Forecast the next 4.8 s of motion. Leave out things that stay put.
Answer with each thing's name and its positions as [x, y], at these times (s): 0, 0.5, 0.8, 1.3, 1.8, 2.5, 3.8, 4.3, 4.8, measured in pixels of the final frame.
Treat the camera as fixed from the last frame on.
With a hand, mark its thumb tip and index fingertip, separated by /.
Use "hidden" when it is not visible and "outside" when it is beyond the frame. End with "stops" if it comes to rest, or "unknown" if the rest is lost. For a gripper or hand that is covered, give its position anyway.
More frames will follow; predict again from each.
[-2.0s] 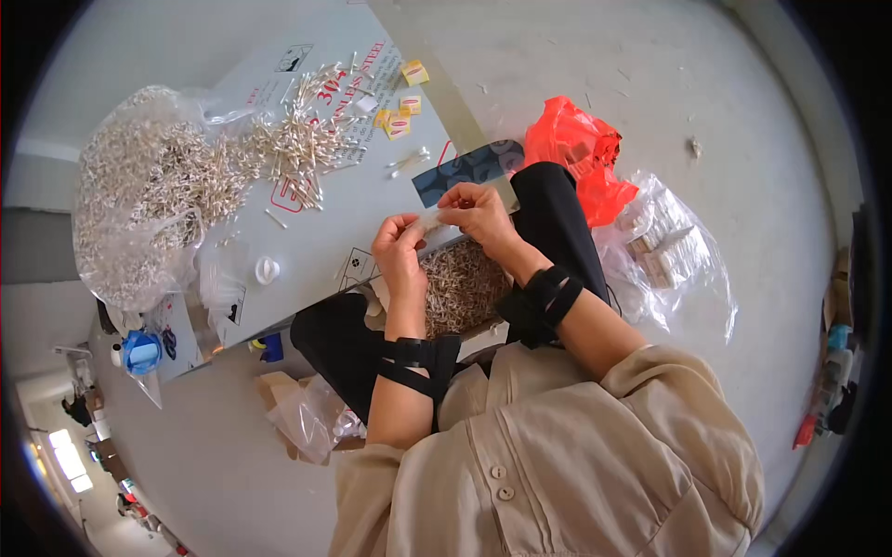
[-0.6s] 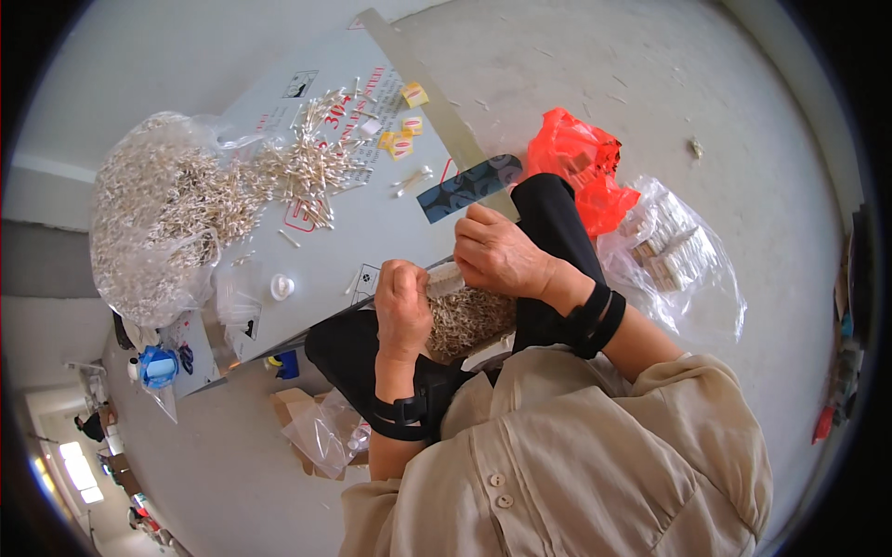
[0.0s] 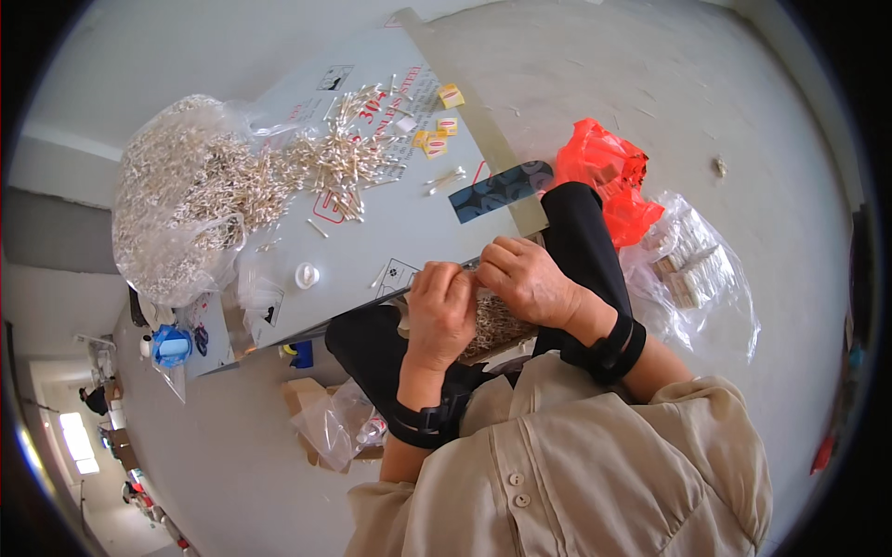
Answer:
clear packet of cotton swabs with yellow label: [472, 273] [472, 284] [458, 283] [463, 288] [470, 303] [471, 301] [472, 286] [472, 266] [467, 290]
left hand: [471, 286]/[468, 282] [444, 301]/[438, 297] [420, 266]/[452, 258] [482, 299]/[453, 258] [507, 310]/[485, 275] [497, 314]/[473, 276] [480, 296]/[460, 277] [472, 285]/[446, 254] [490, 299]/[466, 273]
right hand: [492, 287]/[488, 276] [497, 285]/[498, 274] [487, 318]/[476, 300] [473, 300]/[467, 281] [479, 302]/[468, 280] [480, 298]/[467, 272] [484, 294]/[473, 271] [484, 279]/[483, 251] [483, 295]/[476, 267]

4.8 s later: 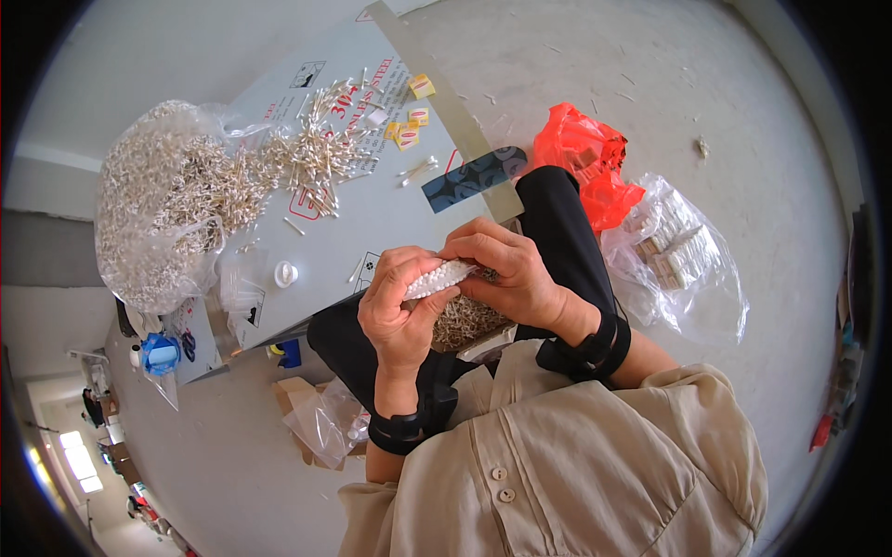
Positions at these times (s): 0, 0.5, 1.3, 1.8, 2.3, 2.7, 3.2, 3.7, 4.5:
clear packet of cotton swabs with yellow label: [439, 278] [443, 292] [444, 292] [443, 289] [447, 274] [451, 254] [467, 247] [470, 237] hidden
left hand: [463, 286]/[437, 262] [469, 296]/[441, 276] [473, 302]/[440, 276] [466, 298]/[434, 271] [423, 252]/[433, 251] [446, 250]/[443, 247] [469, 261]/[467, 247] [463, 257]/[448, 233] [294, 281]/[292, 282]
right hand: [457, 284]/[447, 255] [462, 297]/[451, 271] [456, 299]/[444, 267] [459, 299]/[447, 268] [448, 270]/[448, 272] [458, 244]/[452, 248] [464, 221]/[459, 228] [476, 212]/[473, 223] [538, 153]/[530, 152]

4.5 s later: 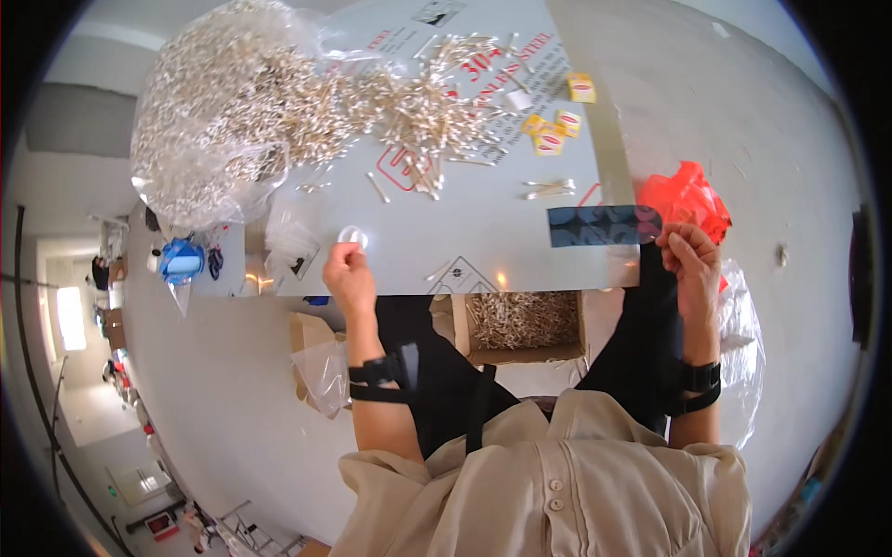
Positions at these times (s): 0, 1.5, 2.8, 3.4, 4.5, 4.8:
small empty clear plastic bag: hidden [479, 273] [575, 291] [595, 289] [662, 207] [663, 209]
left hand: [357, 247]/[355, 247] [368, 237]/[363, 234] [573, 281]/[556, 288] [568, 266]/[567, 273] [640, 203]/[643, 197] [638, 200]/[646, 194]
right hand: [677, 234]/[669, 226] [502, 274]/[499, 274] [574, 275]/[571, 281] [595, 272]/[594, 280] [647, 223]/[642, 224] [647, 225]/[641, 228]

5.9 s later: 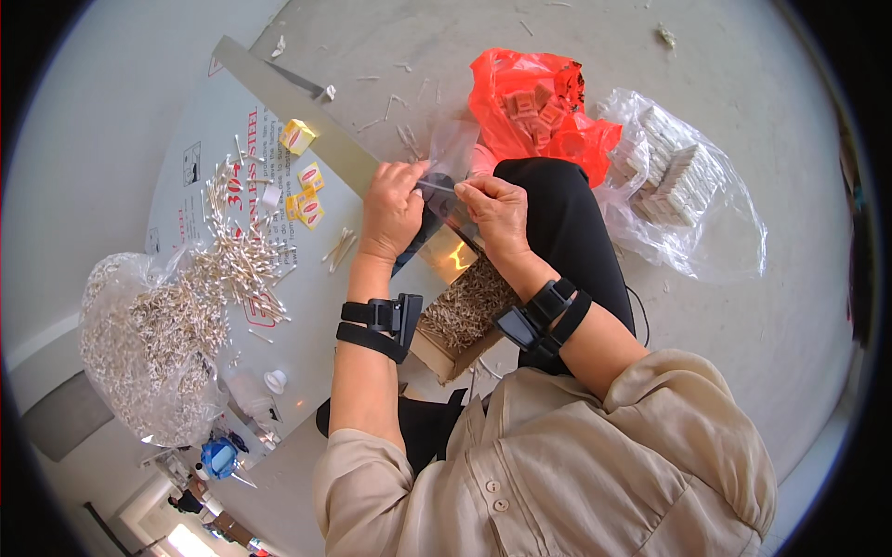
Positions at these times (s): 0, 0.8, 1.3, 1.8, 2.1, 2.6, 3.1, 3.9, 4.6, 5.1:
small empty clear plastic bag: [449, 156] [443, 194] [436, 200] stops
small bunch of cotton swabs: [340, 248] [340, 248] [340, 248] [340, 248] [356, 281] [368, 303] [367, 304] [362, 284] stops
handful of cotton swabs: hidden hidden [268, 310] [269, 306] [273, 306] [277, 305] [322, 289] hidden hidden hidden
left hand: [416, 184]/[426, 161] [407, 199]/[400, 199] [352, 259]/[343, 258] [286, 297]/[272, 308] [295, 294]/[281, 312] [295, 308]/[295, 316] [339, 296]/[332, 300] [342, 278]/[337, 275] [333, 272]/[323, 277] [330, 285]/[320, 279]
right hand: [456, 184]/[454, 186] [440, 236]/[449, 237] [445, 228]/[463, 235] [370, 236]/[351, 223] [375, 267]/[371, 265] [387, 288]/[383, 286] [389, 290]/[382, 287] [389, 292]/[369, 259] [383, 282]/[369, 251] [383, 280]/[370, 251]

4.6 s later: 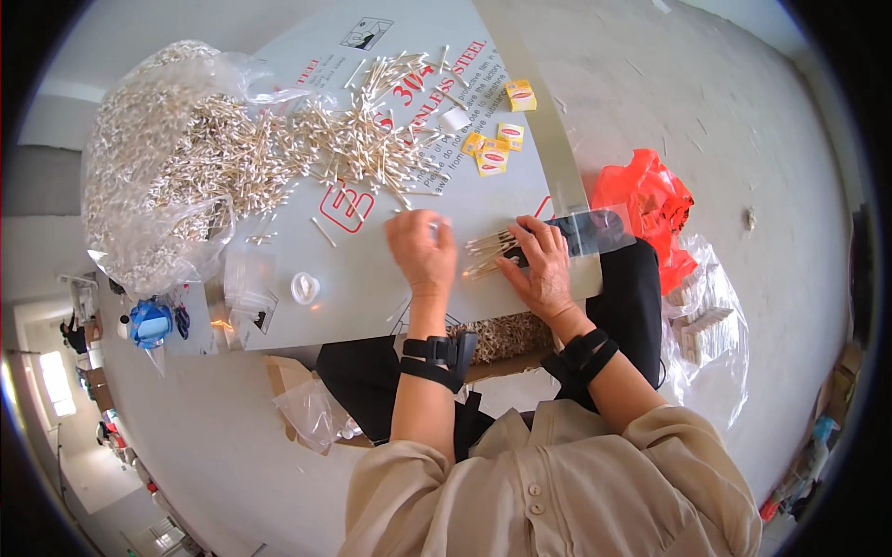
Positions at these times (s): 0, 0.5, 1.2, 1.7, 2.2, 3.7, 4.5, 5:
small bunch of cotton swabs: [491, 252] [489, 253] [489, 249] [490, 250] [489, 247] [496, 248] [506, 245] [511, 244]
left hand: [449, 224]/[439, 222] [429, 233]/[426, 222] [473, 213]/[470, 208] [469, 214]/[469, 206] [466, 237]/[463, 232] [471, 243]/[463, 225] [478, 224]/[476, 206] [516, 280]/[494, 233]
right hand: [500, 263]/[511, 230] [502, 262]/[512, 230] [501, 261]/[512, 228] [501, 262]/[510, 232] [500, 258]/[511, 229] [526, 223]/[519, 202] [528, 211]/[520, 191] [540, 216]/[523, 200]

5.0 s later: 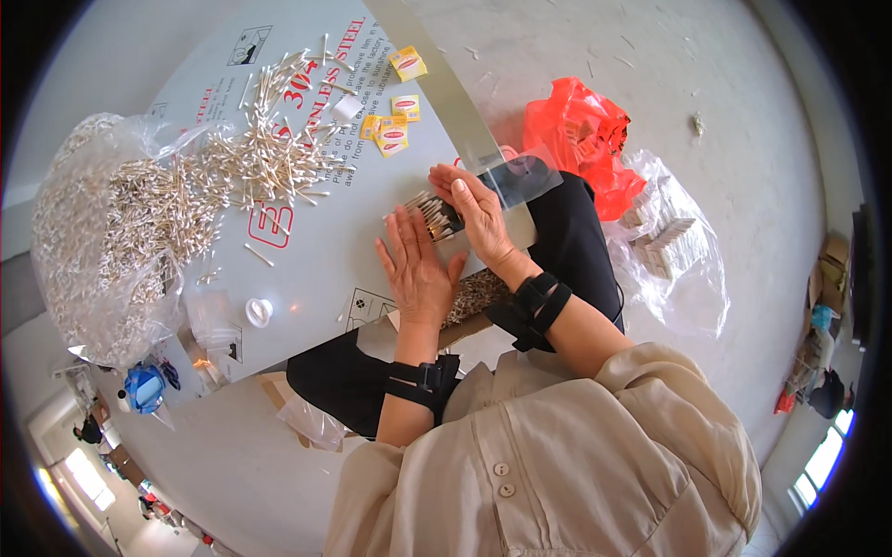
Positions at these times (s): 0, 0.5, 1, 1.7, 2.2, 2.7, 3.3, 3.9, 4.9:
left hand: [450, 247]/[413, 209] [449, 255]/[419, 214] [414, 250]/[401, 224] [403, 239]/[399, 235] [404, 236]/[404, 232] [399, 234]/[401, 233] [419, 251]/[416, 247] [421, 250]/[418, 247] [435, 261]/[429, 248]
right hand: [454, 181]/[435, 168] [453, 210]/[449, 195] [445, 223]/[443, 213] [447, 227]/[451, 223] [449, 228]/[450, 225] [450, 229]/[453, 227] [453, 232]/[453, 226] [460, 226]/[458, 225] [458, 227]/[461, 223]

